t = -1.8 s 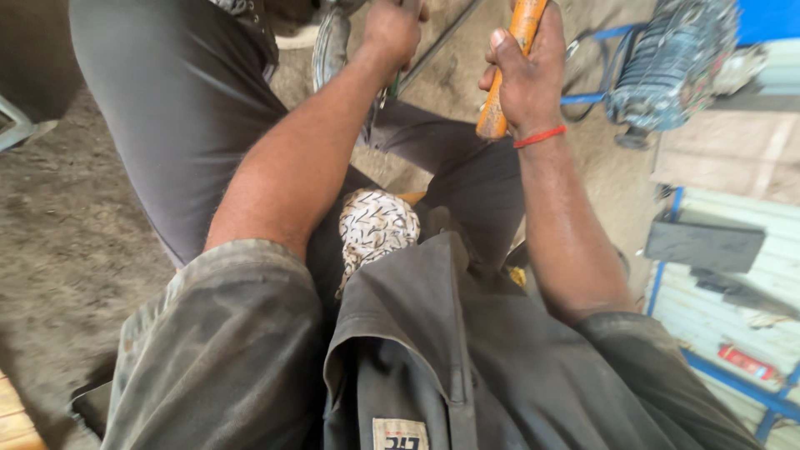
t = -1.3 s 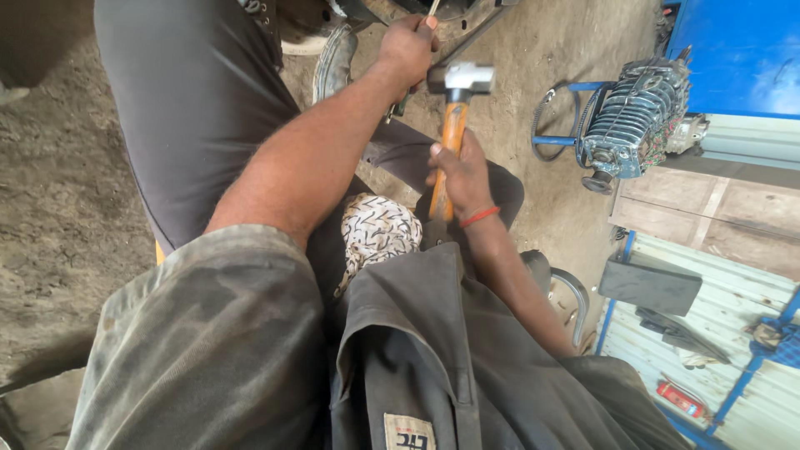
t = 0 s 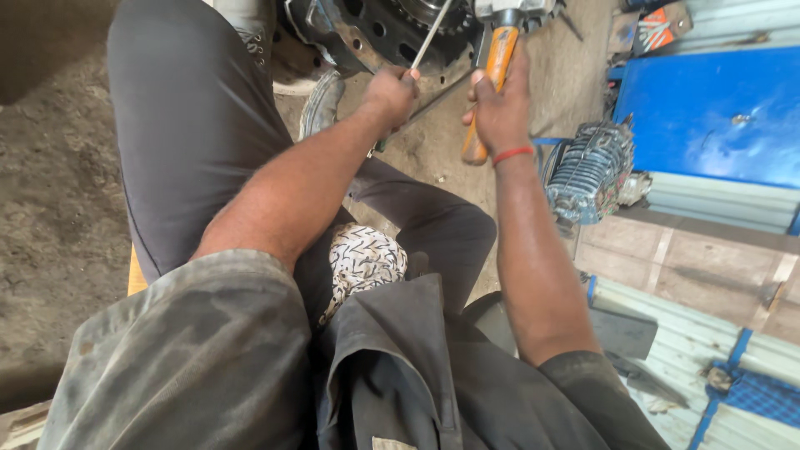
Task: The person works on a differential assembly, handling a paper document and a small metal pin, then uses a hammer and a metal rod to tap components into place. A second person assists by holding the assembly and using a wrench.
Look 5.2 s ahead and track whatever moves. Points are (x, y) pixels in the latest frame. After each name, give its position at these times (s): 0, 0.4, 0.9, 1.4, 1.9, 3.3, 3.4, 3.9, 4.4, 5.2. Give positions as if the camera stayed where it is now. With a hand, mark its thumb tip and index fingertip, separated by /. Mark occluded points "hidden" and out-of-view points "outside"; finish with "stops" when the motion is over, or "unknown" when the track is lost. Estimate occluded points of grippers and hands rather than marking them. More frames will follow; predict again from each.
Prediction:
orange-handled hammer: (496, 69) (493, 59) (503, 56) (463, 140) (414, 205) (408, 204) (407, 204) (410, 204) (508, 59) (491, 49)
long green-handled screwdriver: (418, 60) (417, 71) (418, 73) (419, 84) (416, 101) (445, 95) (453, 88) (441, 83) (418, 109) (425, 101)
left hand: (419, 71)/(419, 80) (419, 75)/(418, 83) (422, 77)/(419, 83) (422, 99)/(420, 102) (423, 124)/(413, 126) (441, 112)/(441, 108) (446, 106)/(445, 101) (449, 105)/(440, 104) (429, 126)/(420, 128) (436, 120)/(426, 123)
right hand: (477, 78)/(515, 38) (476, 65)/(511, 14) (490, 56)/(501, 21) (447, 149)/(456, 133) (408, 210)/(405, 209) (400, 215)/(397, 208) (399, 215)/(397, 208) (404, 214)/(402, 207) (489, 77)/(541, 24) (478, 67)/(520, 1)

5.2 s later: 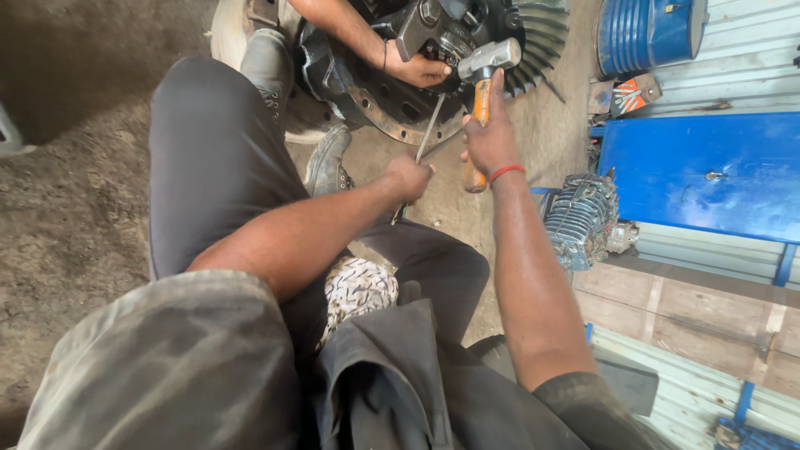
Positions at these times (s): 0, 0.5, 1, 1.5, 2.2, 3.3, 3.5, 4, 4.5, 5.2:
orange-handled hammer: (481, 106) (439, 231) (415, 241) (419, 232) (453, 227) (443, 245) (442, 246) (441, 245) stops
long green-handled screwdriver: (421, 150) (411, 145) (407, 137) (417, 139) (416, 137) (404, 129) (409, 134) (419, 129) (417, 132) (414, 134)
left hand: (431, 167)/(422, 170) (420, 166)/(408, 155) (420, 162)/(402, 146) (420, 156)/(409, 154) (425, 163)/(408, 151) (399, 158)/(389, 137) (405, 160)/(397, 142) (416, 161)/(408, 145) (416, 160)/(408, 143) (424, 149)/(408, 142)
right hand: (469, 121)/(505, 67) (423, 224)/(423, 223) (407, 233)/(405, 233) (411, 226)/(408, 226) (454, 218)/(448, 220) (439, 240)/(432, 240) (437, 241)/(431, 243) (434, 242)/(428, 244) (433, 243)/(427, 245) (427, 241)/(420, 242)

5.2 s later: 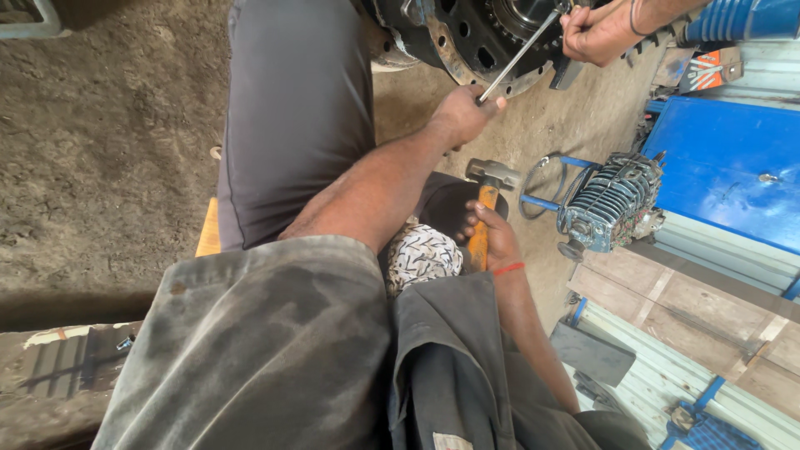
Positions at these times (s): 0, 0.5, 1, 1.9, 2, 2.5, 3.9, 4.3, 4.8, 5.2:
orange-handled hammer: (485, 210) (461, 187) (463, 102) (437, 106) (455, 95) (454, 109) (453, 95) (475, 85) (475, 100) (460, 178)
left hand: (502, 108)/(481, 95) (504, 114)/(483, 124) (493, 118)/(473, 117) (489, 132)/(471, 121) (490, 130)/(474, 120) (486, 120)/(465, 118) (480, 115)/(459, 114) (474, 122)/(455, 118) (475, 125)/(460, 112) (477, 111)/(464, 99)
right hand: (477, 206)/(469, 205) (462, 150)/(456, 150) (474, 107)/(449, 108) (448, 106)/(433, 111) (470, 98)/(455, 103) (466, 113)/(454, 114) (458, 99)/(448, 100) (461, 98)/(465, 92) (469, 101)/(476, 91) (454, 171)/(452, 172)

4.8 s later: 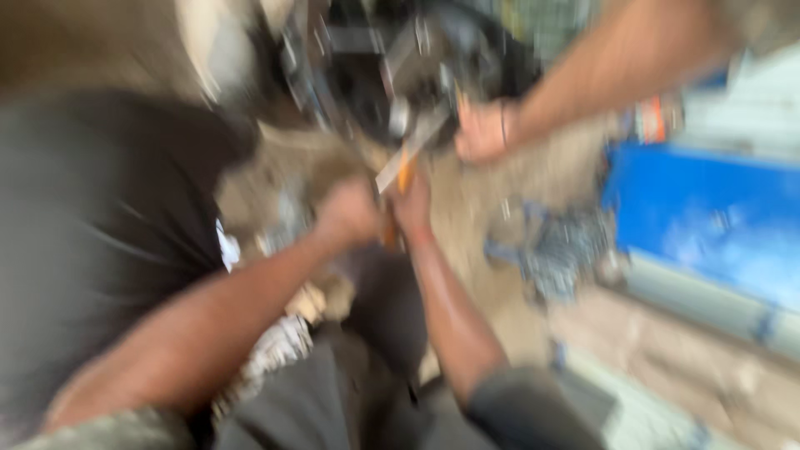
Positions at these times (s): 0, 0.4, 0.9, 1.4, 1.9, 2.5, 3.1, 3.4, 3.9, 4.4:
orange-handled hammer: (404, 172) (386, 254) (397, 264) (386, 165) (370, 148) (364, 150) (365, 134) (362, 128) (353, 149) (353, 149)
long green-handled screwdriver: (400, 160) (408, 156) (405, 156) (406, 154) (407, 157) (419, 155) (418, 135) (430, 123) (442, 148) (480, 208)
left hand: (384, 211)/(370, 196) (389, 194)/(379, 180) (391, 204)/(373, 185) (383, 202)/(370, 185) (388, 197)/(369, 195) (379, 220)/(379, 213) (373, 179)/(369, 167) (379, 174)/(378, 157) (439, 234)/(411, 192) (394, 265)/(397, 233)
right hand: (391, 177)/(398, 167) (380, 248)/(378, 248) (389, 273)/(388, 274) (372, 176)/(377, 173) (435, 148)/(397, 152) (448, 133)/(414, 156) (421, 123)/(404, 135) (414, 106)/(412, 118) (425, 144)/(425, 155) (470, 220)/(473, 226)

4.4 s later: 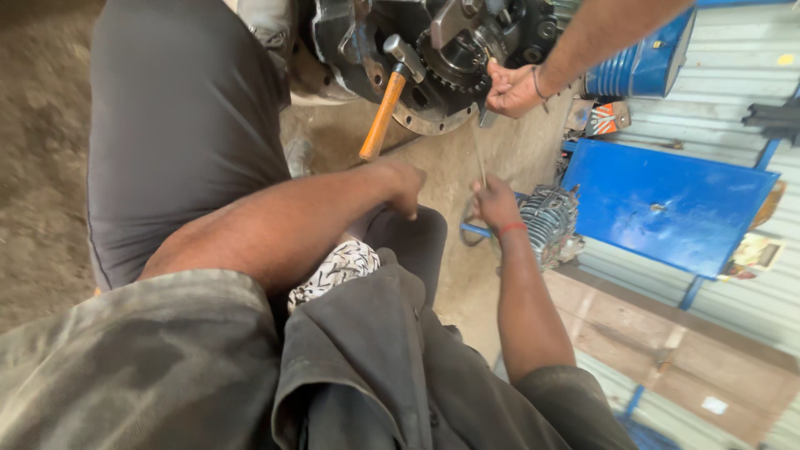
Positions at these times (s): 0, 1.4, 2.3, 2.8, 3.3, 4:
long green-handled screwdriver: (481, 172) hidden (483, 96) (459, 74) (421, 144) (375, 228)
small brass-colored metal pin: (488, 54) (488, 54) (488, 54) (475, 62) (460, 62) (458, 64)
left hand: (410, 217)/(410, 190) (422, 73)/(440, 59) (437, 40)/(443, 41) (428, 34)/(444, 35) (445, 40)/(465, 47) (444, 72)/(456, 72)
right hand: (472, 183)/(474, 190) (472, 103)/(480, 107) (480, 91)/(490, 96) (455, 100)/(458, 99) unknown

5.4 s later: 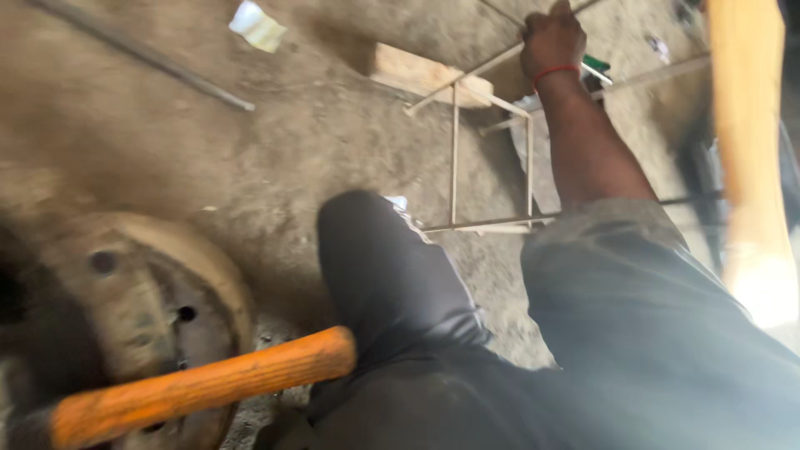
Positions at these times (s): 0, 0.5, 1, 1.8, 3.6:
long green-handled screwdriver: (544, 35) (512, 23) (519, 71) (101, 195) (28, 283)
metal-frame stool with cardboard seat: (588, 131) (535, 100) (528, 81) (497, 128) (497, 128)
right hand: (525, 21)/(530, 24) (462, 25)/(467, 33) (473, 82)/(469, 54) (170, 207)/(137, 219) outside

